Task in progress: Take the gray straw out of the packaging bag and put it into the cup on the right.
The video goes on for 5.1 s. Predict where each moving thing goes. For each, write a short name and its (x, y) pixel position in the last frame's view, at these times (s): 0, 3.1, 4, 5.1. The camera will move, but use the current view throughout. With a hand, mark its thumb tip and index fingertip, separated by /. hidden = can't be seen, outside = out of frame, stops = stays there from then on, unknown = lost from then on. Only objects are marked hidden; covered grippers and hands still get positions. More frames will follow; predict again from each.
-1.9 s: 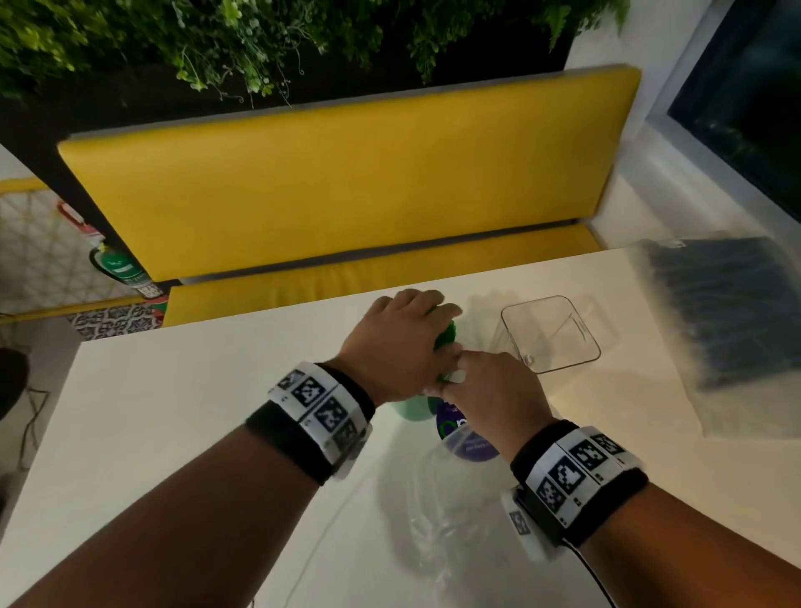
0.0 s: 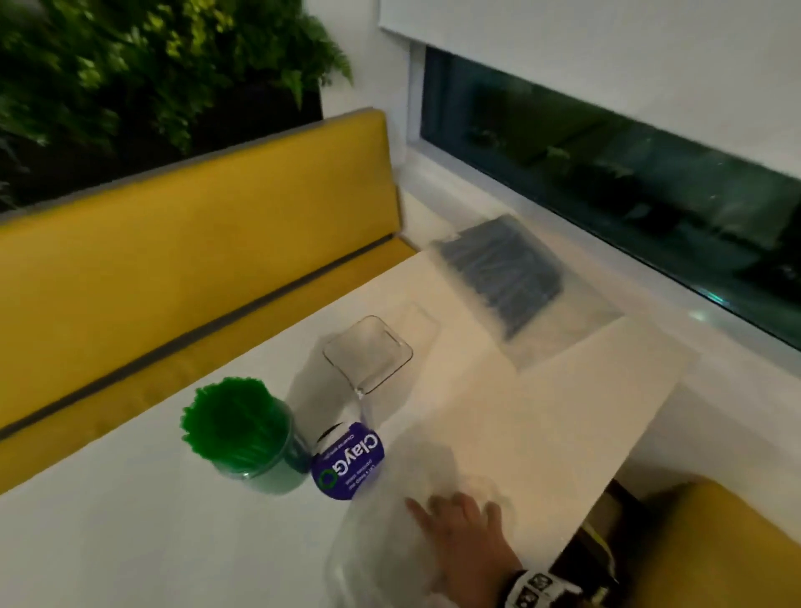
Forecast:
frosted zip bag: (516, 288) hidden (365, 597) (379, 563)

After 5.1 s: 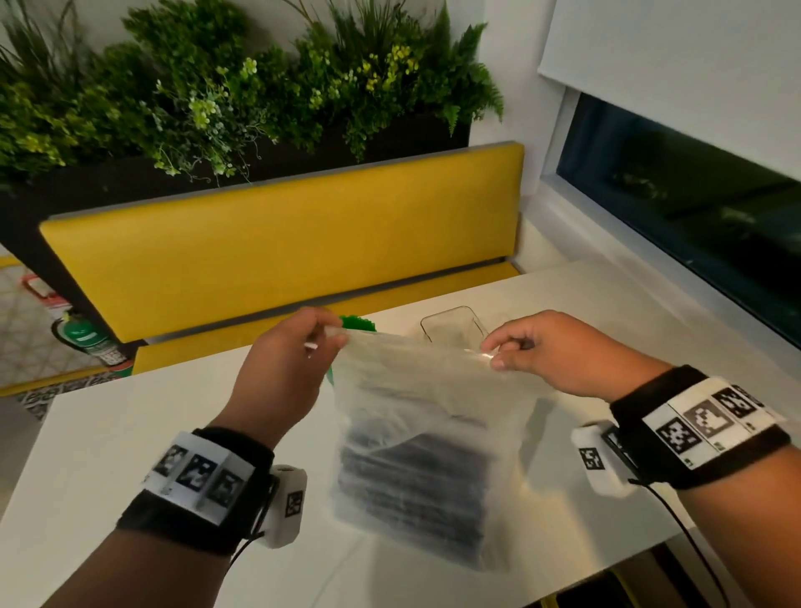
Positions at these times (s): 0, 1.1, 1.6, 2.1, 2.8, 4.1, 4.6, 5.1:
frosted zip bag: (425, 449) (478, 489) (470, 479) (458, 471) (477, 496) (465, 469) (448, 452) (459, 442)
bunch of wrapped gray straws: hidden hidden hidden hidden (493, 470) (465, 313) (465, 300) (465, 300)
left hand: (343, 334)/(346, 330) (458, 471)/(453, 442) (456, 447)/(444, 446) (466, 445)/(462, 440) (488, 472)/(481, 471) (485, 314)/(458, 307) (474, 328)/(478, 336) (463, 435)/(457, 443)
right hand: (490, 363)/(479, 351) (453, 411)/(452, 411) (489, 397)/(466, 410) (467, 415)/(455, 412) (531, 461)/(497, 435) (539, 443)/(505, 433) (492, 418)/(485, 396) (484, 399)/(469, 394)

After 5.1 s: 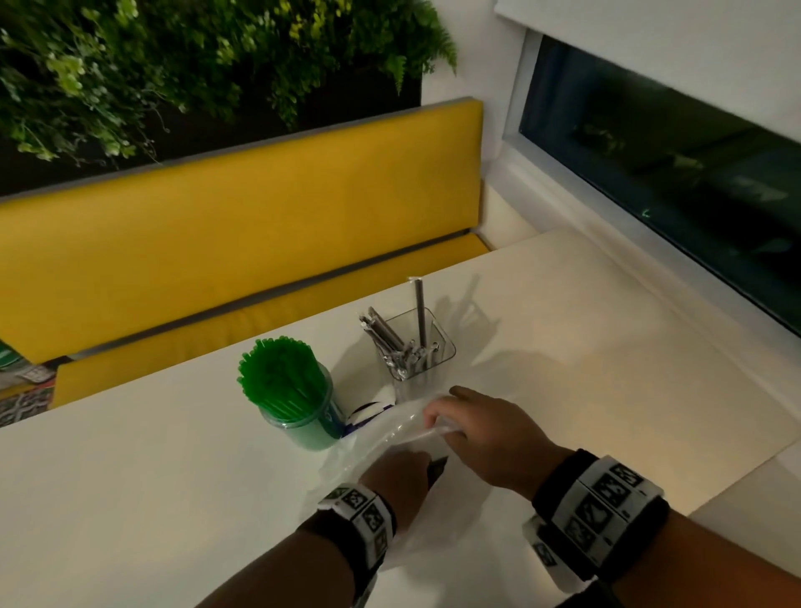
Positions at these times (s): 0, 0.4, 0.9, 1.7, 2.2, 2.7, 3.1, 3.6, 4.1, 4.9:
frosted zip bag: (419, 489) (431, 512) (406, 487) (398, 487) (443, 506) (392, 467) (389, 473) (430, 492) (411, 479) (411, 479)
bunch of wrapped gray straws: hidden (448, 460) (309, 212) (421, 338) hidden hidden hidden hidden hidden hidden
bunch of wrapped gray straws: hidden hidden hidden hidden hidden hidden hidden (444, 484) (354, 321) (412, 325)
left hand: (427, 462)/(422, 466) (448, 495)/(458, 467) (362, 210)/(352, 165) (435, 261)/(396, 224) (467, 459)/(458, 455) (442, 492)/(437, 470) (443, 487)/(432, 483) (434, 519)/(444, 498) (385, 297)/(380, 292) (428, 304)/(361, 233)
right hand: (446, 431)/(429, 426) (468, 440)/(453, 427) (477, 436)/(465, 435) (472, 440)/(461, 434) (463, 443)/(440, 430) (456, 465)/(417, 419) (449, 472)/(421, 471) (469, 447)/(466, 427) (478, 409)/(446, 351) (468, 400)/(442, 350)

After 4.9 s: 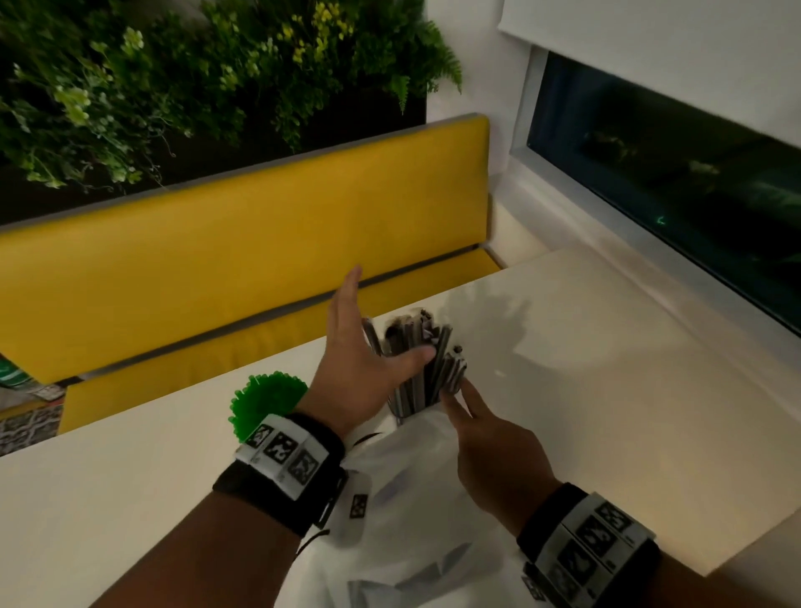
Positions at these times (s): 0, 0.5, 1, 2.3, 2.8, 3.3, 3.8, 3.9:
frosted zip bag: (407, 527) (407, 527) (407, 527) (456, 583) (417, 534) stops
bunch of wrapped gray straws: hidden hidden hidden (407, 521) (373, 322) (413, 349) hidden hidden
left hand: (427, 342)/(356, 266) (467, 345)/(459, 320) (443, 337)/(417, 302) (444, 546)/(446, 525) (383, 288)/(373, 287) (441, 348)/(417, 325) (453, 360)/(439, 322) (469, 338)/(449, 283)
right hand: (472, 441)/(445, 385) (469, 445)/(444, 388) (472, 450)/(446, 383) (484, 472)/(472, 471) (452, 406)/(442, 392) (452, 399)/(446, 401) (456, 401)/(451, 406) (452, 401)/(445, 403)

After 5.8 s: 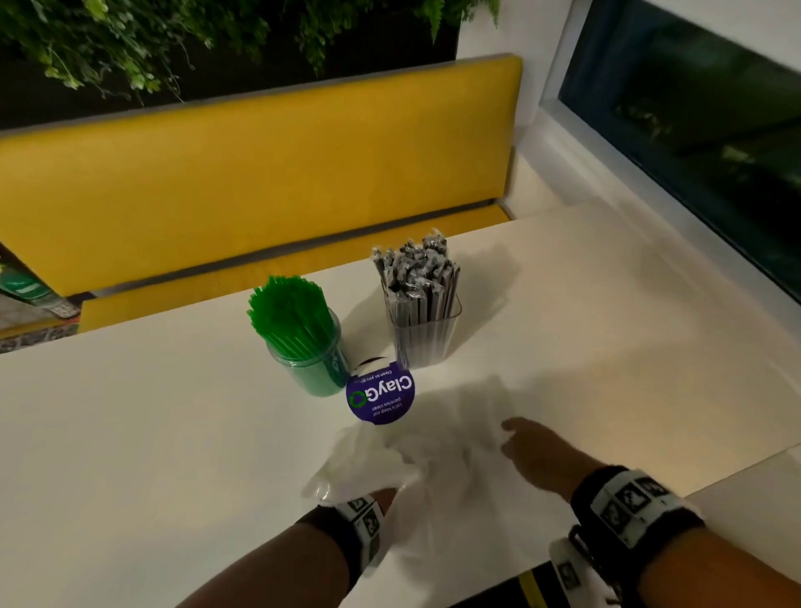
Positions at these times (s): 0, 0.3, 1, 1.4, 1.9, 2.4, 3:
frosted zip bag: hidden (397, 487) (401, 432) (401, 433) (434, 410) stops
bunch of wrapped gray straws: hidden hidden hidden (302, 293) (401, 207) (411, 235) hidden

